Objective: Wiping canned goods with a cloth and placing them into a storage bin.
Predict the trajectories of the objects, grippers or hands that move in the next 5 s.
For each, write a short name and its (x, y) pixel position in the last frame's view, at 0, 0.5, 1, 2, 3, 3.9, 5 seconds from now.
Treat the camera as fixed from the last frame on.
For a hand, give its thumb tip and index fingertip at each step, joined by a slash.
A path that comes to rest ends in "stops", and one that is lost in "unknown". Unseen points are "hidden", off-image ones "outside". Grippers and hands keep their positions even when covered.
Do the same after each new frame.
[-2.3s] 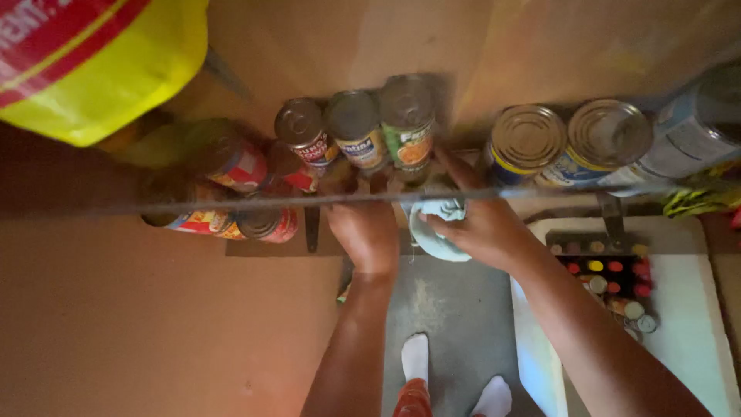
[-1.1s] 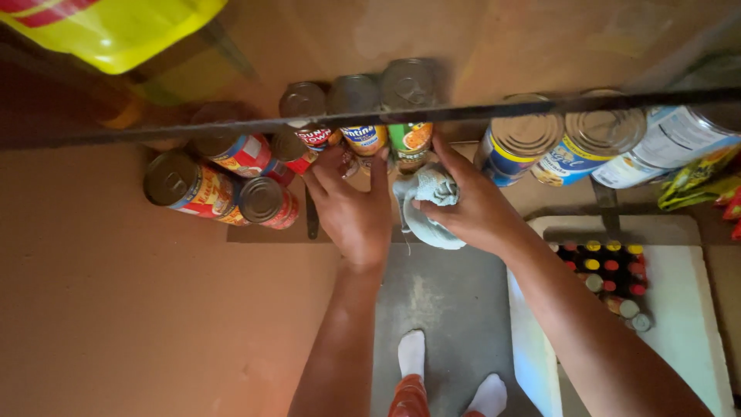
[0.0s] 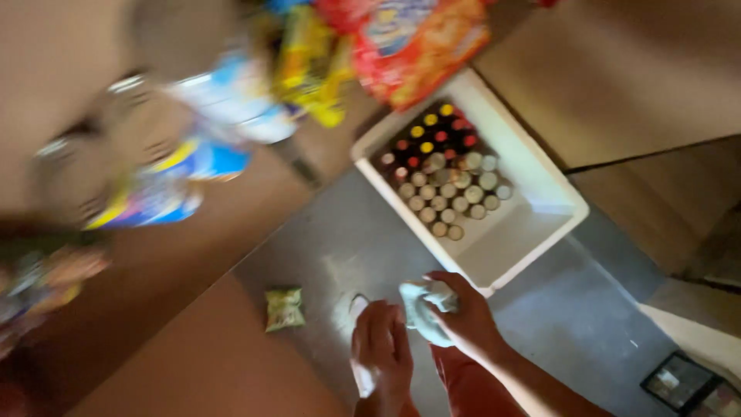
light blue cloth: (426, 310) (484, 181) (483, 190) outside outside outside outside
red and orange can: hidden hidden (470, 173) outside outside hidden outside
left hand: (397, 316)/(392, 310) (462, 212)/(459, 202) (445, 215)/(438, 194) outside unknown
right hand: (425, 306)/(426, 277) (481, 174)/(491, 155) (478, 188)/(488, 168) outside outside outside outside

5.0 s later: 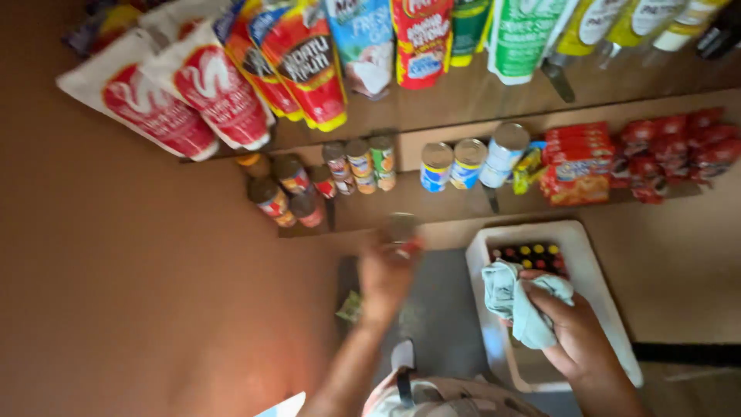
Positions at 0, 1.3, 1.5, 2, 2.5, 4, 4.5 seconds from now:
light blue cloth: (521, 303) (335, 205) (335, 205) (335, 202) (351, 207) (528, 291) (554, 305)
red and orange can: (402, 235) (310, 164) (314, 164) (318, 173) (324, 164) stops
left hand: (420, 246)/(405, 233) (325, 167)/(296, 159) (329, 172)/(303, 167) (317, 176)/(300, 171) (319, 167)/(299, 150) (520, 297)/(521, 291) (542, 306)/(543, 275)
right hand: (533, 287)/(525, 277) (336, 210)/(322, 177) (334, 208)/(323, 182) (336, 205)/(321, 171) (351, 213)/(342, 187) (533, 297)/(536, 283) (541, 299)/(553, 289)

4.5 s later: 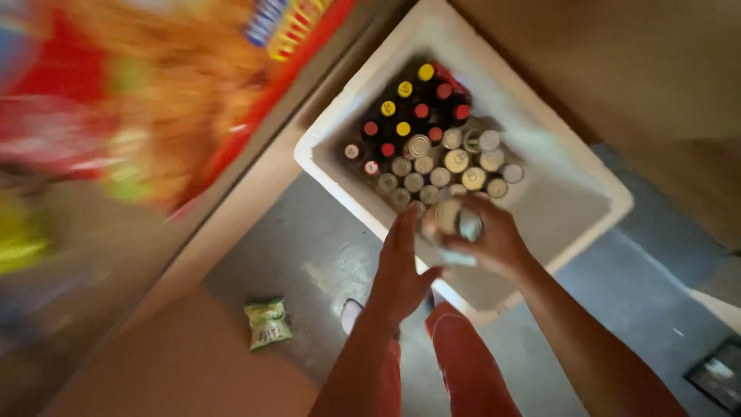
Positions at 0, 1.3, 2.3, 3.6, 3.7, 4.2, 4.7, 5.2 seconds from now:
light blue cloth: (465, 235) hidden hidden hidden hidden hidden hidden outside
orange label can: (441, 220) hidden hidden hidden hidden hidden hidden outside

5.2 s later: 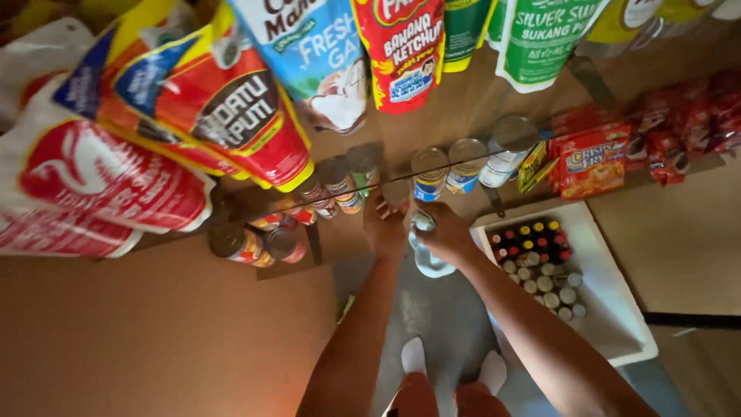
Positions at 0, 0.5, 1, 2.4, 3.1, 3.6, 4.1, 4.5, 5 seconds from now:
light blue cloth: (427, 247) (424, 238) (421, 234) (467, 270) (564, 297) (535, 267) (647, 315) (631, 330) (604, 339)
orange label can: (394, 199) (398, 188) (392, 187) (408, 190) stops
orange label can: hidden hidden hidden hidden hidden hidden (578, 310) (617, 362) (574, 345)
left hand: (406, 205)/(385, 190) (405, 197)/(393, 202) (390, 202)/(390, 200) (398, 213)/(390, 193) (536, 309)/(537, 295) (531, 292)/(531, 278) (578, 323)/(578, 295) (604, 381)/(598, 344) (606, 378)/(576, 327)
right hand: (416, 232)/(418, 199) (409, 226)/(410, 187) (408, 225)/(406, 186) (461, 275)/(452, 245) (557, 285)/(568, 281) (538, 275)/(540, 259) (642, 299)/(646, 283) (642, 332)/(630, 334) (590, 338)/(593, 328)

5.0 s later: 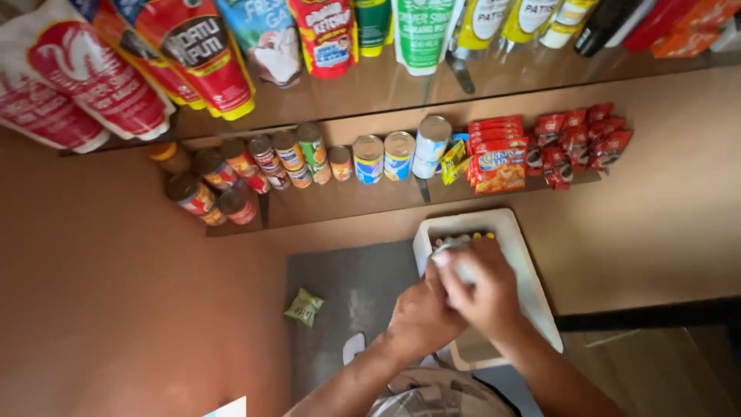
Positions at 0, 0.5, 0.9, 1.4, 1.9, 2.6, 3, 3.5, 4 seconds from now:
light blue cloth: (456, 263) (421, 262) (447, 245) (465, 288) (438, 270) (451, 262) (396, 207) (348, 133) (348, 139)
orange label can: (451, 289) (405, 261) (437, 269) (434, 264) (414, 245) (411, 260) (363, 195) (330, 143) (331, 142)
left hand: (465, 307)/(448, 267) (399, 252)/(433, 242) (431, 250)/(442, 241) (432, 261)/(435, 215) (425, 260)/(427, 241) (405, 260)/(411, 227) (371, 209)/(354, 183) (341, 193)/(333, 171) (344, 190)/(338, 167)
right hand: (445, 262)/(449, 255) (413, 287)/(408, 259) (468, 240)/(457, 218) (462, 243)/(444, 235) (440, 233)/(428, 216) (445, 223)/(438, 217) (372, 202)/(377, 181) (332, 146)/(342, 129) (340, 151)/(344, 136)

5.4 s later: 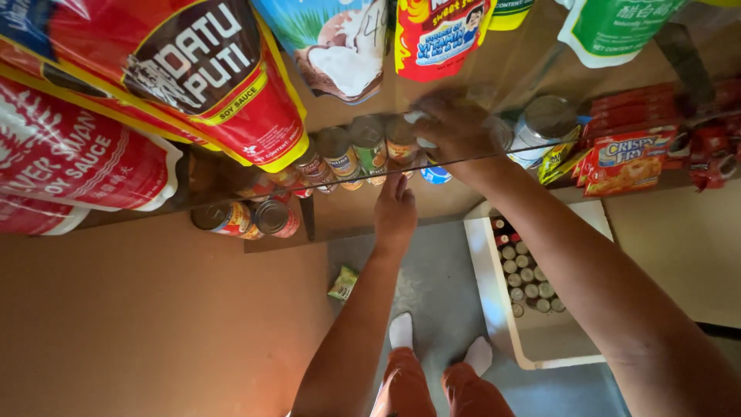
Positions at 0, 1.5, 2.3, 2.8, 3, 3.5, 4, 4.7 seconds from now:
light blue cloth: (421, 130) (584, 320) (569, 303) outside outside outside outside (682, 397)
yellow and black can: hidden (579, 264) (568, 278) (641, 387) (652, 410) (589, 389) (606, 408) outside
left hand: (408, 192)/(402, 166) (545, 308)/(545, 299) (553, 300)/(557, 273) (594, 395)/(605, 370) (608, 411)/(618, 371) (592, 364)/(586, 340) (545, 358)/(575, 351) outside/(589, 338)
right hand: (421, 153)/(413, 129) (577, 314)/(596, 307) (559, 305)/(571, 288) (658, 361)/(651, 354) (711, 375)/(695, 355) outside outside/(600, 411) outside/(715, 332)

